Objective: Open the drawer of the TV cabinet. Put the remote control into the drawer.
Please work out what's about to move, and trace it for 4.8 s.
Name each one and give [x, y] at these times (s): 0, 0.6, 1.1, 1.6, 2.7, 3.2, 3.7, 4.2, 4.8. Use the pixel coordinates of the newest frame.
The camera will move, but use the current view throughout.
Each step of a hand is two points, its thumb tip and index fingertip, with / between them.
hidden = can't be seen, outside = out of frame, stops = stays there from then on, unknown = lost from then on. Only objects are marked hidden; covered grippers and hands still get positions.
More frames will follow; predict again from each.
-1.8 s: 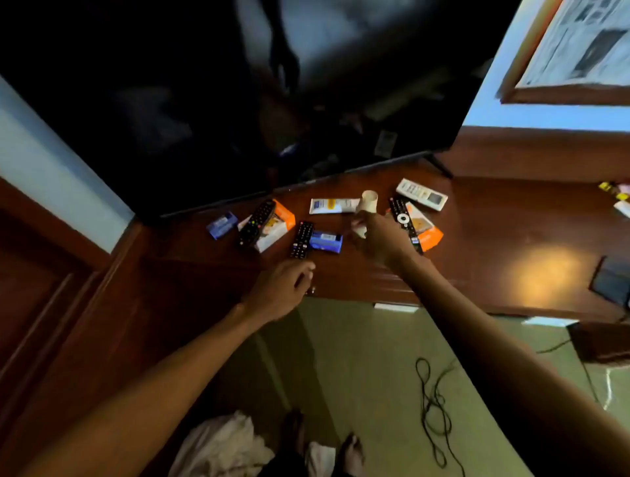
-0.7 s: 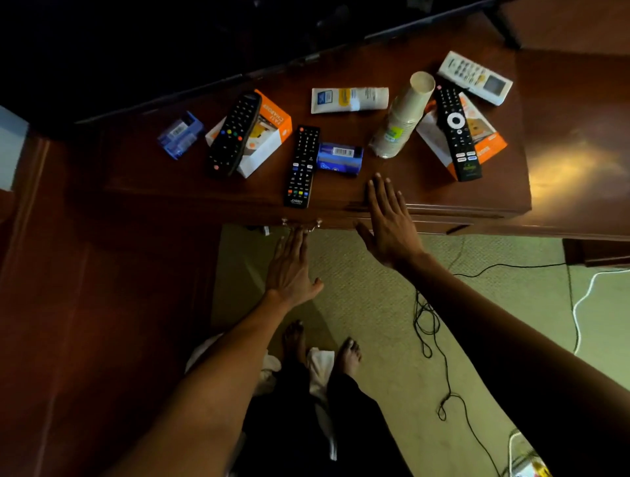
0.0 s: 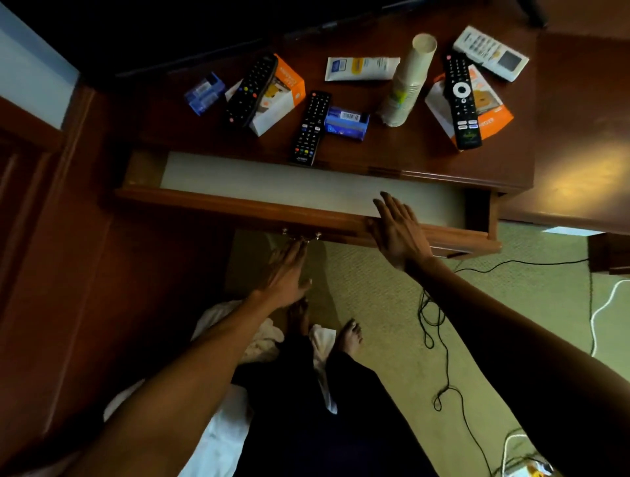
wooden drawer: [310, 204] [310, 199] [309, 214] [302, 226] [308, 239] stops
rounded black remote: [252, 90] [252, 90] [252, 90] [252, 90] [251, 81] [250, 69] [257, 67] [214, 172] [190, 223]
rectangular black remote: [311, 128] [311, 128] [311, 128] [311, 128] [311, 128] [306, 118] [325, 114] [287, 170] [231, 217]
left hand: [313, 281]/[304, 243] [303, 221]/[290, 203] [290, 264]/[286, 237] [283, 300]/[280, 270] [254, 86]/[230, 55] [255, 73]/[243, 46] [268, 77]/[255, 43] [213, 198]/[206, 163] [168, 224]/[195, 220]
right hand: [371, 221]/[377, 202] [356, 228]/[371, 223] [360, 274]/[369, 256] [361, 315]/[366, 291] [298, 112]/[312, 102] [289, 146]/[317, 122] [336, 135]/[343, 107] [302, 150]/[309, 135] [235, 191]/[234, 183]

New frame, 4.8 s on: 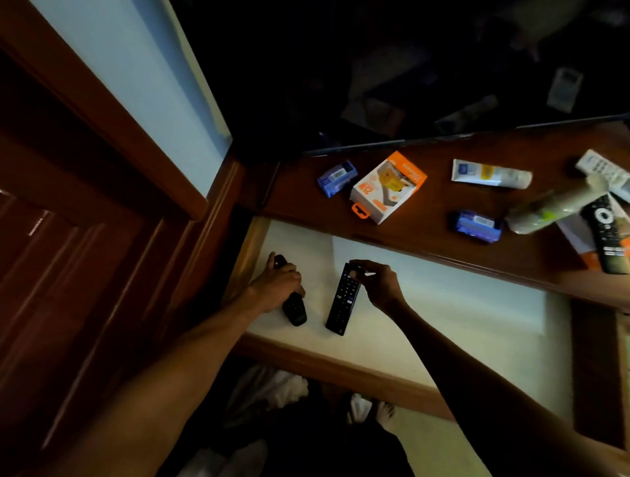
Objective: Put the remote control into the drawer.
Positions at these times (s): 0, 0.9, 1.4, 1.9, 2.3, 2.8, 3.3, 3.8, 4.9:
rounded black remote: [290, 293] [274, 304] [257, 306] [251, 306] [254, 295] [257, 281] stops
rectangular black remote: [344, 298] [301, 308] [277, 302] stops
black remote with white ring: [606, 228] [606, 228] [606, 228] [606, 228] [606, 228] [609, 224] outside outside [493, 243]
white remote: [606, 173] [606, 173] [606, 173] [606, 173] [606, 173] [606, 173] [606, 173] [621, 183] [420, 224]
left hand: [279, 296]/[303, 294] [274, 309]/[285, 262] [258, 303]/[269, 261] [269, 281]/[272, 266] [414, 229]/[414, 218] [629, 228]/outside outside [609, 192]/outside [456, 244]/[408, 192]
right hand: [354, 274]/[352, 264] [304, 310]/[315, 276] [283, 303]/[294, 268] [283, 297]/[303, 268] [440, 261]/[444, 262] [626, 216]/outside outside outside [491, 261]/[510, 220]

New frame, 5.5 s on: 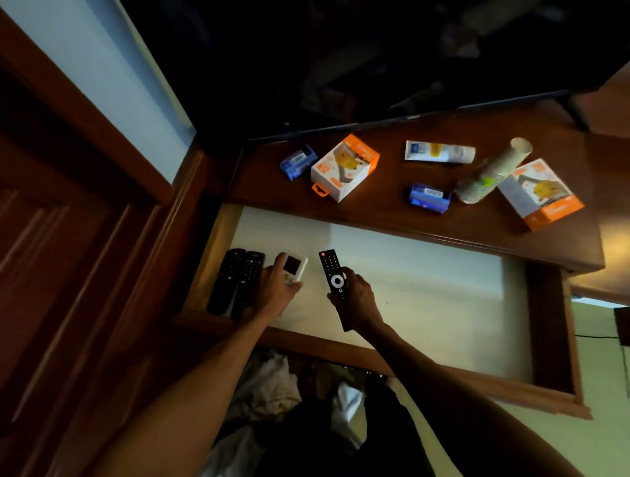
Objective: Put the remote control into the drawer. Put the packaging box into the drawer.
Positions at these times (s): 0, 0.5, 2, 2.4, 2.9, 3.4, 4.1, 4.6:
black remote with white ring: [339, 288] [311, 289] [290, 290] stops
white remote: [288, 275] [273, 287] [268, 295] stops
orange and white charger box: [345, 167] [345, 167] [345, 167] [348, 163] [382, 137] [407, 143] [359, 257] [326, 303]
orange and white charger box: [540, 194] [540, 194] [540, 194] [540, 194] [540, 194] [536, 190] [460, 289] [379, 288]
left hand: [303, 285]/[286, 255] [291, 290]/[281, 261] [288, 221]/[289, 216] [358, 186]/[340, 153] [396, 164]/[367, 113] [425, 166]/[405, 117] [359, 287]/[346, 234] [308, 320]/[329, 274]
right hand: [330, 299]/[338, 274] [305, 296]/[317, 278] [294, 287]/[307, 281] [418, 229]/[423, 237] [488, 211]/[507, 200] [532, 209]/[571, 187] [449, 314]/[489, 292] [372, 313]/[400, 284]

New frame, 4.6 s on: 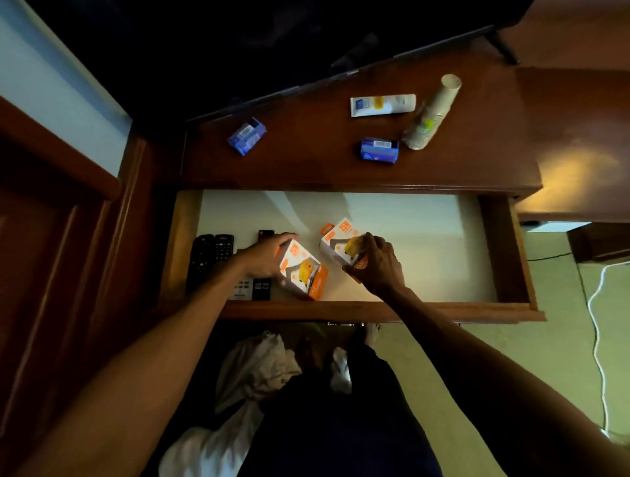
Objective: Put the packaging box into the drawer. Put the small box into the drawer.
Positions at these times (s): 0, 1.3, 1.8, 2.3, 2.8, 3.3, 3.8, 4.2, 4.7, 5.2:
orange and white charger box: [300, 269] [287, 270] stops
orange and white charger box: [346, 245] [324, 272] stops
small blue box: [246, 136] [246, 136] [246, 136] [247, 132] [262, 145] [342, 208] [363, 254] [357, 269] [354, 285] [352, 283]
small blue box: [379, 150] [379, 150] [379, 150] [366, 150] [365, 166] [389, 219] [392, 256] [391, 271] [369, 286] [372, 288]
left hand: [284, 287]/[297, 240] [285, 262]/[289, 239] [283, 267]/[287, 244] [251, 136]/[233, 123] [270, 149]/[258, 133] [351, 209]/[351, 186] [373, 248]/[363, 233] [361, 267]/[357, 246] [352, 282]/[355, 265] [374, 215]/[374, 205]
right hand: [343, 269]/[365, 237] [328, 276]/[343, 259] [327, 284]/[340, 262] [358, 145]/[362, 124] [367, 166]/[358, 145] [386, 227]/[386, 203] [387, 254]/[397, 241] [401, 273]/[396, 248] [382, 286]/[376, 269] [409, 203]/[415, 196]

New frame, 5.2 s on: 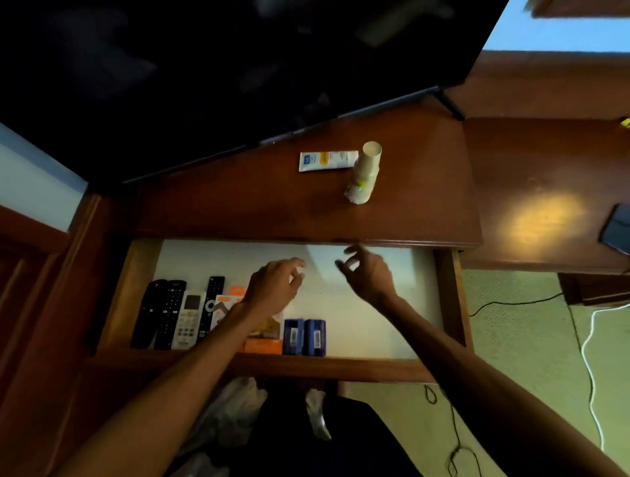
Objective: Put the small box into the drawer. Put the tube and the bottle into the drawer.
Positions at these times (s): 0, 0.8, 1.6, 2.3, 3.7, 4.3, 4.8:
white tube: [328, 160] [337, 160] [329, 201] [329, 263] [344, 320] [337, 318] [337, 318]
bottle-like stack of paper cups: [363, 174] [363, 171] [378, 196] [394, 260] [371, 324] [358, 314] [358, 314]
left hand: [301, 273]/[304, 262] [330, 173]/[338, 143] [332, 217]/[326, 179] [337, 276]/[326, 239] [341, 320]/[348, 285] [337, 313]/[337, 283] [272, 391]/[269, 343]
right hand: [336, 261]/[347, 253] [354, 175]/[376, 157] [371, 207]/[394, 190] [395, 260]/[400, 255] [367, 318]/[376, 306] [362, 323]/[378, 305] [335, 391]/[334, 341]

